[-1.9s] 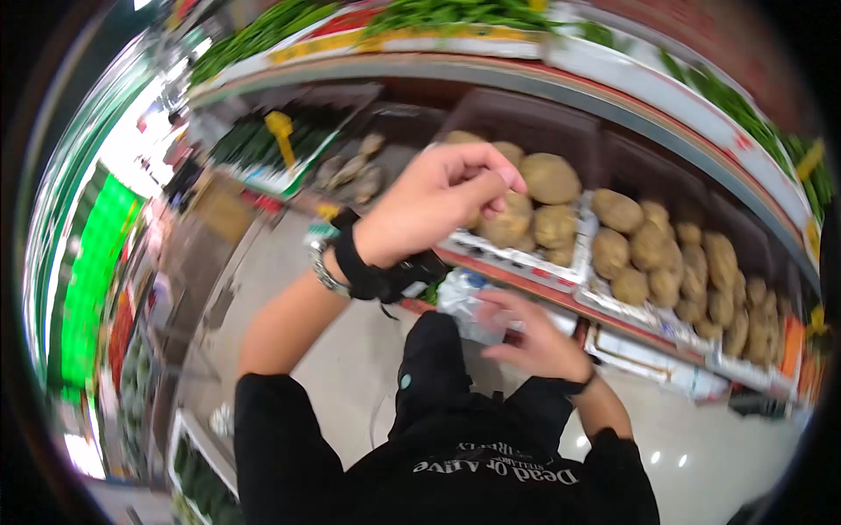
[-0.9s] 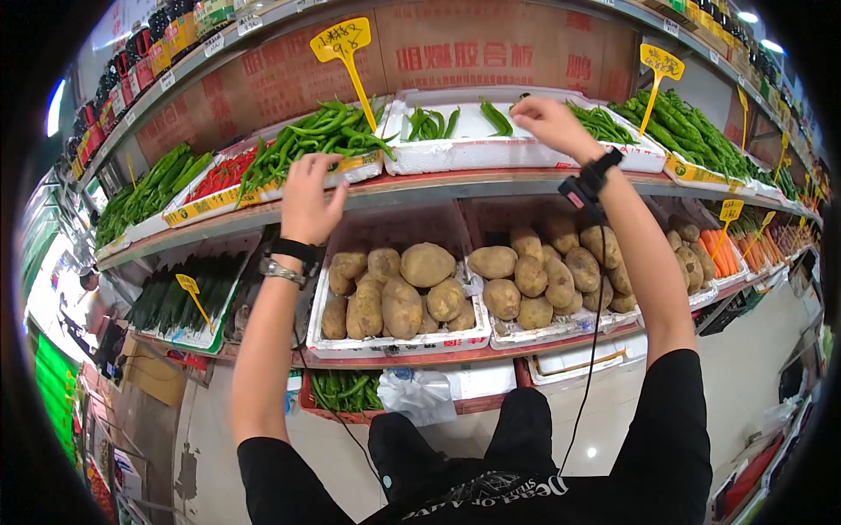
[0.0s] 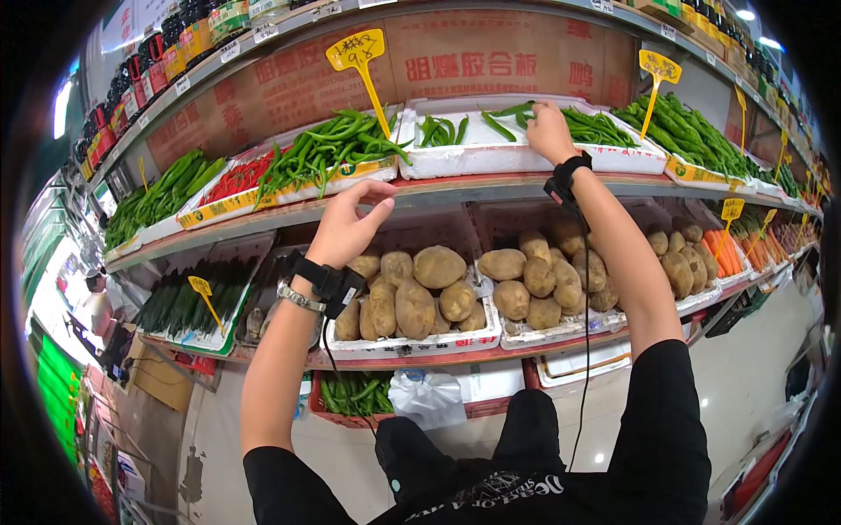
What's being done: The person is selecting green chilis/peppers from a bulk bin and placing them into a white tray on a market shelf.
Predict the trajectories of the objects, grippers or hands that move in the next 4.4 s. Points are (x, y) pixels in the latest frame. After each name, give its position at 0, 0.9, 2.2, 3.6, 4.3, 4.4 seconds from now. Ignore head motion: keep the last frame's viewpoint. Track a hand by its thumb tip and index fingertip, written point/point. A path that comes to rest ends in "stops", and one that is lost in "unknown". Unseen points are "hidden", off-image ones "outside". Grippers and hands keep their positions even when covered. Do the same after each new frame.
long green chili: (513, 110) (365, 154) (328, 127) hidden hidden hidden
left hand: (392, 204)/(393, 196) (419, 205)/(423, 204) (326, 150)/(316, 132) (453, 155)/(453, 140) stops
right hand: (533, 120)/(532, 111) (461, 276)/(422, 259) (546, 169)/(531, 131) (534, 176)/(522, 141) (497, 140)/(498, 130) (496, 138)/(499, 130)

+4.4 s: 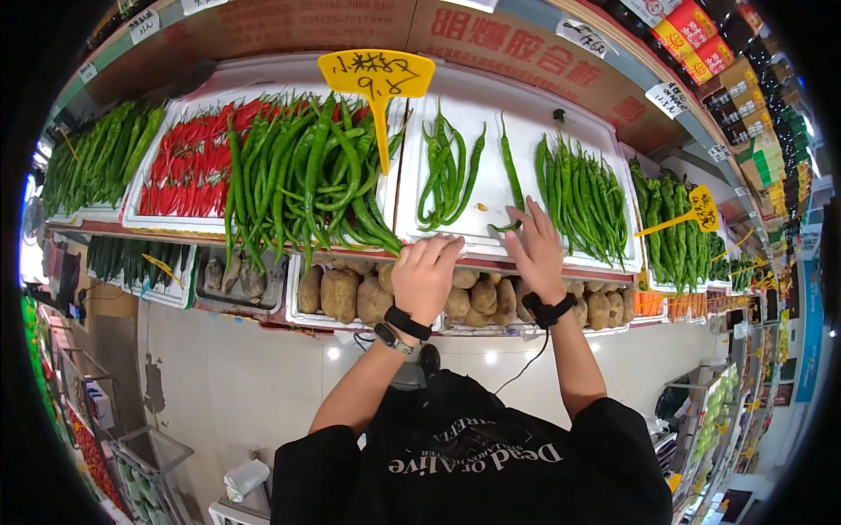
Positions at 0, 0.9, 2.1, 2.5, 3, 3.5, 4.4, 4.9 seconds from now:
long green chili: (511, 172) (511, 172) (511, 172) (515, 173) (534, 185) (462, 230) (282, 153) (313, 143)
left hand: (457, 256)/(461, 241) (455, 258)/(466, 245) (460, 255)/(467, 245) (456, 254)/(461, 248) (454, 256)/(459, 244) (466, 298)/(464, 296) (279, 182)/(275, 180) (315, 184)/(304, 175)
right hand: (508, 235)/(515, 211) (509, 233)/(523, 216) (507, 232)/(529, 210) (510, 232)/(532, 210) (518, 277)/(550, 239) (463, 364)/(458, 349) (520, 274)/(543, 242) (521, 276)/(545, 243)

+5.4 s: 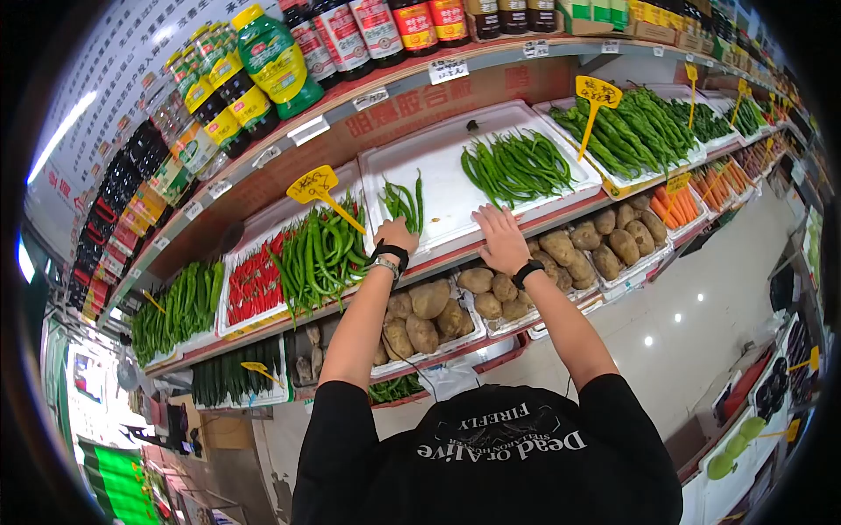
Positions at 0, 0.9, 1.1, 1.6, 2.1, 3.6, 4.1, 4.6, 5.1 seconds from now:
long green chili: (394, 207) (393, 207) (391, 201) (308, 245) (310, 243) hidden hidden hidden hidden
long green chili: (419, 201) (419, 201) (419, 201) (419, 201) (419, 201) (418, 208) (441, 225) (436, 217) (322, 262)
left hand: (414, 236)/(401, 221) (410, 226)/(399, 231) (396, 208)/(391, 213) (306, 267)/(307, 267) (317, 261)/(303, 256) (400, 212)/(402, 209) (453, 245)/(442, 239) (429, 235)/(429, 235) (305, 290)/(311, 276)

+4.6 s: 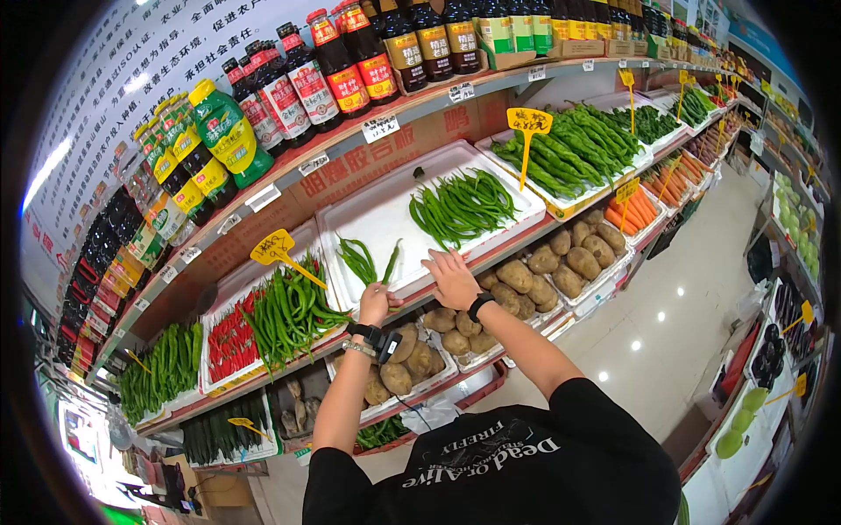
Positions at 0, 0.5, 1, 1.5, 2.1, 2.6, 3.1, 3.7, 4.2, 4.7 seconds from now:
long green chili: (390, 265) (285, 318) (256, 324) (261, 320) hidden hidden hidden hidden hidden hidden
long green chili: hidden hidden hidden hidden hidden hidden hidden (433, 216) (404, 217) (391, 271)
left hand: (384, 283)/(385, 283) (274, 344)/(278, 331) (257, 339)/(260, 335) (280, 336)/(272, 336) (325, 334)/(306, 320) (399, 319)/(385, 300) (377, 298)/(379, 300) (377, 297)/(380, 301) (378, 298)/(379, 302) (403, 306)/(396, 311)

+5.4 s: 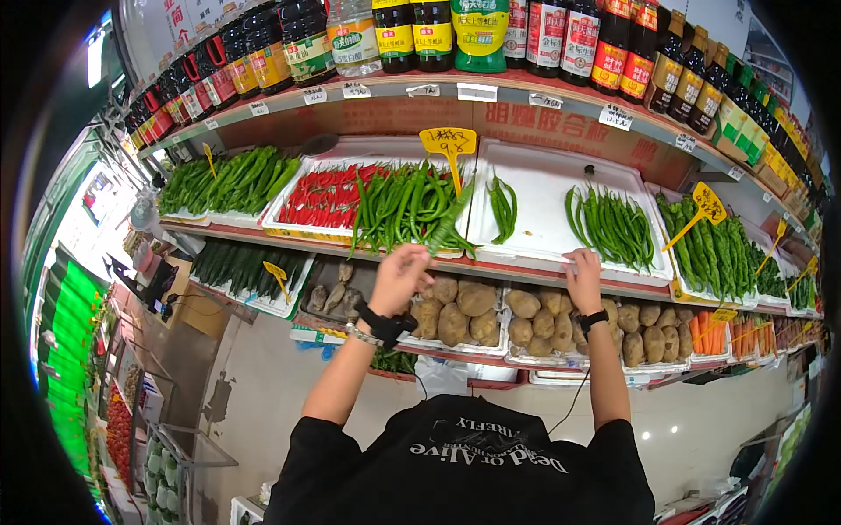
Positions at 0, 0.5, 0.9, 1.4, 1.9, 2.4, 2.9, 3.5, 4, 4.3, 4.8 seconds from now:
long green chili: (444, 226) (365, 196) (373, 193) (365, 205) (365, 205) (365, 205) (365, 205) hidden hidden hidden hidden
small bunch of green chilis: (498, 210) (498, 210) (498, 210) (498, 210) (498, 210) (515, 197) (523, 200) (538, 224) (482, 280) (477, 280) (473, 285)
left hand: (424, 256)/(427, 252) (360, 209)/(360, 208) (368, 216)/(363, 207) (348, 247)/(347, 238) (349, 257)/(353, 236) (353, 245)/(353, 240) (351, 243)/(351, 239) (343, 248)/(340, 230) (481, 290)/(487, 289) (482, 296)/(483, 295) (475, 298)/(478, 295)
right hand: (567, 266)/(568, 258) (568, 266)/(569, 259) (570, 267)/(568, 260) (552, 243)/(554, 243) (501, 227)/(507, 222) (519, 214)/(524, 209) (538, 222)/(535, 212) (548, 247)/(544, 233) (494, 305)/(491, 289) (487, 309)/(487, 291) (481, 306)/(481, 287)

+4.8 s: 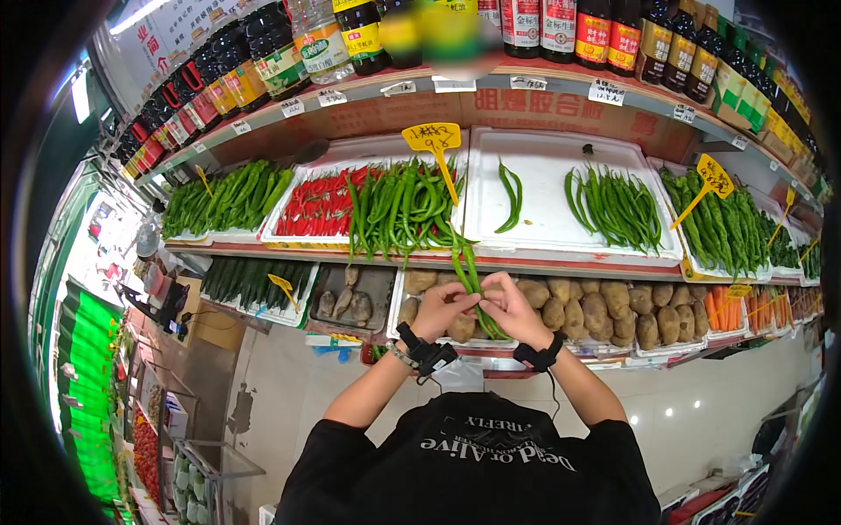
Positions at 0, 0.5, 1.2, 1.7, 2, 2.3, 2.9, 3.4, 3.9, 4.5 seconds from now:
small bunch of green chilis: (472, 283) (416, 238) (392, 187) hidden hidden hidden hidden hidden hidden hidden
pair of curved green chilis: (513, 198) (513, 198) (513, 198) (513, 198) (511, 193) (513, 185) (450, 214) (358, 200) (375, 196) hidden
left hand: (474, 297)/(478, 293) (422, 241)/(424, 243) (399, 198)/(382, 192) (513, 218)/(494, 205) (521, 215)/(504, 217) (519, 218)/(510, 212) (431, 244)/(434, 249) (354, 214)/(350, 217) (374, 217)/(368, 205) (457, 321)/(463, 319)
right hand: (481, 305)/(479, 285) (514, 279)/(511, 262) (577, 266)/(570, 249) (575, 275)/(569, 248) (589, 330)/(604, 296) (602, 343)/(619, 312) (596, 270)/(598, 251) (555, 245)/(550, 231) (554, 245)/(553, 237) (585, 235)/(599, 243)

